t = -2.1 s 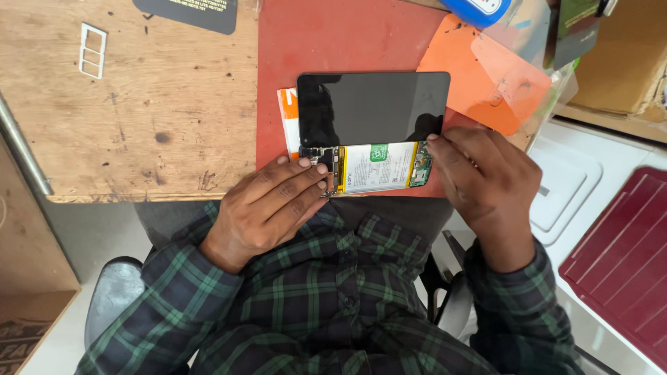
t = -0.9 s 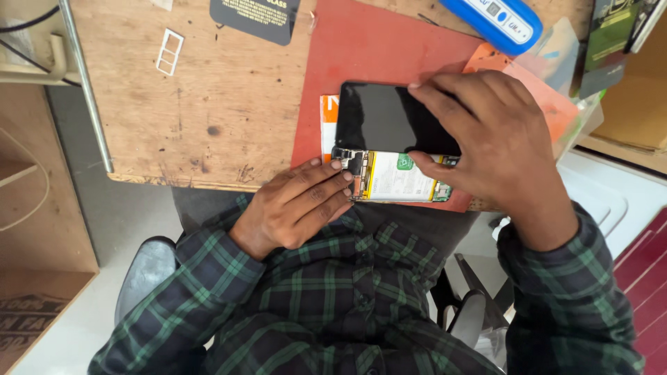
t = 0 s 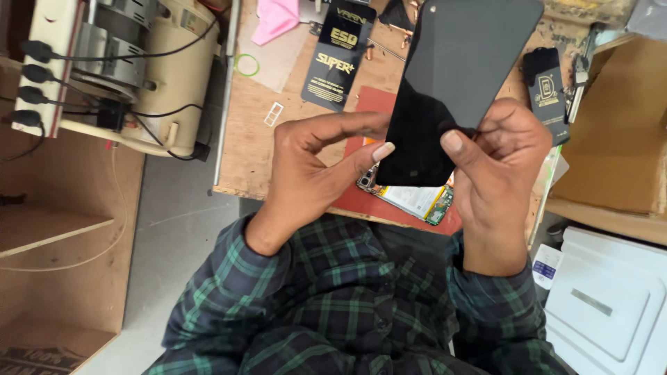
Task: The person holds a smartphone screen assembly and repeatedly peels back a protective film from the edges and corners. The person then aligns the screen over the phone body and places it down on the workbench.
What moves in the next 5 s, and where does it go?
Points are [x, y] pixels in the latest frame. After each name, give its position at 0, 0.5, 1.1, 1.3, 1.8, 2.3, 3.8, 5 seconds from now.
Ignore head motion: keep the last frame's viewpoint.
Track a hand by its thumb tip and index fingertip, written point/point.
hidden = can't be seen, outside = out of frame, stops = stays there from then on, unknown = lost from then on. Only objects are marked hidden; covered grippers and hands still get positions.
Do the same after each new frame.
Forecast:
black smartphone screen assembly: [450, 94] [445, 112] [414, 146] [404, 154] [421, 147] [394, 163] [448, 160] [430, 160]
left hand: [383, 149]/[384, 119] [377, 163]/[376, 150] [367, 153]/[364, 150] [356, 127]/[357, 123] [377, 170]/[371, 164] [364, 150]/[350, 119] [366, 177]/[381, 168] [355, 163]/[356, 159]
right hand: [448, 135]/[465, 124] [445, 158]/[462, 150] [414, 167]/[426, 141] [406, 174]/[416, 153] [416, 167]/[430, 142] [396, 177]/[407, 167] [428, 188]/[463, 169] [416, 187]/[443, 170]

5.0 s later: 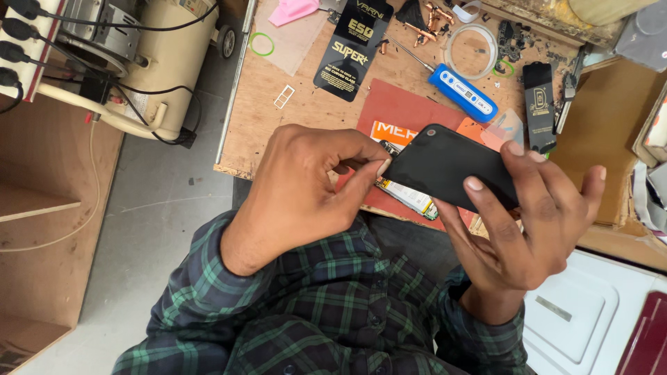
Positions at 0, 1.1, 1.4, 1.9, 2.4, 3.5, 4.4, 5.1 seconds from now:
black smartphone screen assembly: [454, 170] [443, 168] [456, 167] [538, 183] [538, 175] [542, 173] [548, 176] [580, 194]
left hand: [380, 165]/[381, 160] [348, 148]/[351, 141] [377, 143]/[365, 150] [320, 128]/[324, 104] [444, 240]/[444, 222] [423, 195]/[426, 181] [414, 186]/[418, 176] [418, 189]/[424, 179]
right hand: [435, 198]/[470, 183] [426, 192]/[461, 180] [428, 194]/[478, 165] [583, 231]/[515, 151] [593, 199]/[511, 157] [601, 208]/[531, 132] [618, 209]/[528, 142] [651, 250]/[555, 155]

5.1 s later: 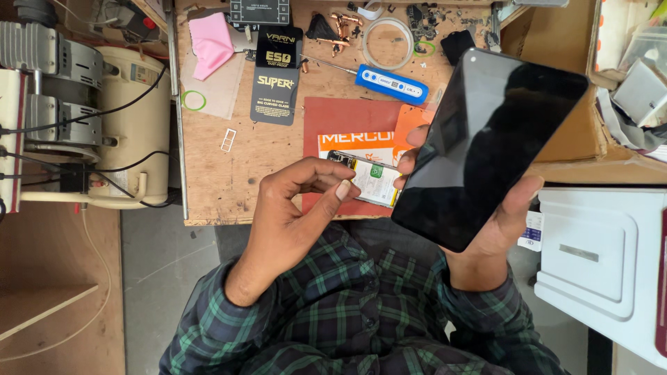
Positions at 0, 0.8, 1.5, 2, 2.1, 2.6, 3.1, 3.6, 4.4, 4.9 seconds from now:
black smartphone screen assembly: [482, 149] [482, 154] [420, 138] [350, 202] [351, 201] [349, 216] [349, 214] [349, 213] [353, 210] [356, 180]
left hand: [344, 187]/[349, 176] [341, 191]/[345, 177] [442, 293]/[453, 196] [371, 209]/[310, 103] [325, 185]/[254, 94] [293, 173]/[292, 157] [300, 173]/[289, 155] [300, 173]/[291, 150] [303, 179]/[301, 156] [356, 220]/[353, 137]
right hand: [545, 185]/[457, 118] [547, 188]/[458, 131] [479, 146]/[412, 130] [376, 183]/[345, 183] [388, 190]/[336, 185] [405, 188]/[328, 196] [411, 191]/[333, 196] [413, 188]/[333, 198] [409, 186]/[335, 190] [347, 227]/[435, 141]

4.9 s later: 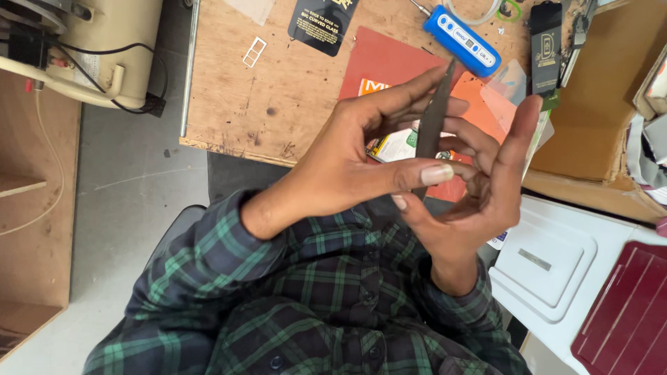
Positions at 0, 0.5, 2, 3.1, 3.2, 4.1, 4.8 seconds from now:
black smartphone screen assembly: [431, 130] [361, 106] [356, 101] [351, 104] [352, 101] [358, 102] [354, 107]
left hand: [445, 177]/[449, 73] [274, 56]/[400, 44] [247, 50]/[386, 40] [247, 50]/[384, 48] [252, 55]/[390, 52] [256, 53]/[399, 39] [259, 55]/[388, 37]
right hand: [398, 184]/[529, 108] [463, 169]/[496, 114] [433, 183]/[412, 181] [436, 194]/[410, 182] [422, 199]/[407, 182] [436, 190]/[413, 174] [415, 192]/[398, 173]

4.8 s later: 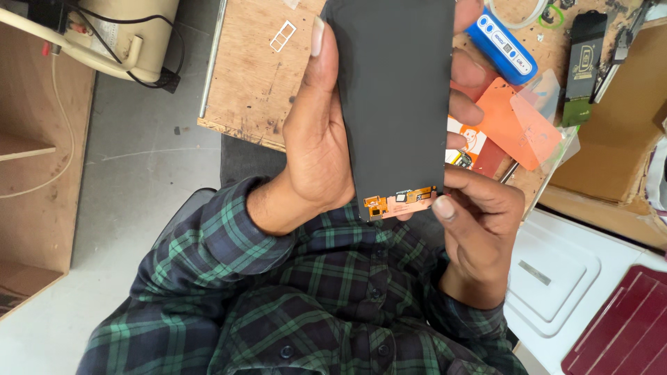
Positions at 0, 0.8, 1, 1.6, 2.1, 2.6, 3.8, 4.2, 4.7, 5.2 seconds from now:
black smartphone screen assembly: [394, 106] [393, 109] [393, 110] [412, 136] [415, 138] [595, 187] [584, 189] [583, 192] [573, 187] [555, 161]
left hand: [310, 38]/[444, 38] [311, 33]/[429, 35] [313, 33]/[426, 36] [348, 50]/[439, 86] [358, 58]/[446, 69] [460, 198]/[456, 199] [469, 213]/[464, 213] [462, 207]/[461, 206] [459, 198]/[454, 198] [437, 195]/[421, 188]
right hand: [441, 200]/[424, 179] [422, 211]/[419, 179] [423, 213]/[420, 181] [440, 228]/[418, 171] [443, 236]/[420, 174] [553, 231]/[587, 192] [524, 231]/[578, 203] [522, 232]/[578, 206] [510, 225]/[568, 203] [480, 207]/[527, 196]

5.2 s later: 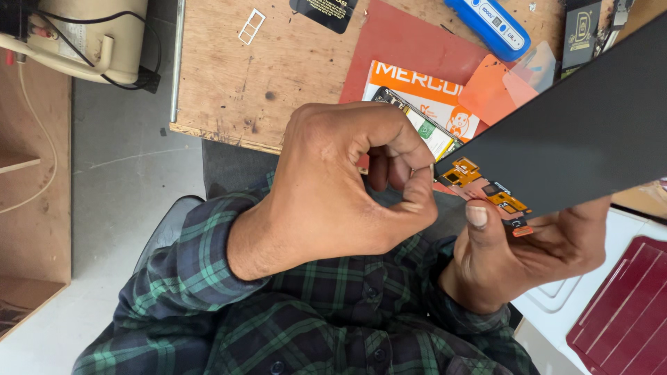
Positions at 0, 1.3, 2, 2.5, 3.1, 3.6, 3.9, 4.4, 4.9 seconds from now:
black smartphone screen assembly: [563, 135] [578, 114] [548, 112] [570, 102] [578, 102] [572, 103] [559, 100] [545, 94] [560, 93]
left hand: [427, 184]/[407, 179] [434, 168]/[438, 163] [416, 175]/[396, 166] [413, 136]/[395, 160] [420, 169]/[420, 170] [432, 183]/[419, 180] [413, 186]/[387, 191] [409, 185]/[385, 179] [414, 125]/[379, 158]
right hand: [478, 193]/[532, 175] [499, 186]/[547, 161] [471, 184]/[525, 148] [497, 188]/[527, 154] [496, 189]/[543, 150] [495, 186]/[530, 158] [476, 180]/[525, 144] [464, 178]/[518, 136] [486, 180]/[549, 119]

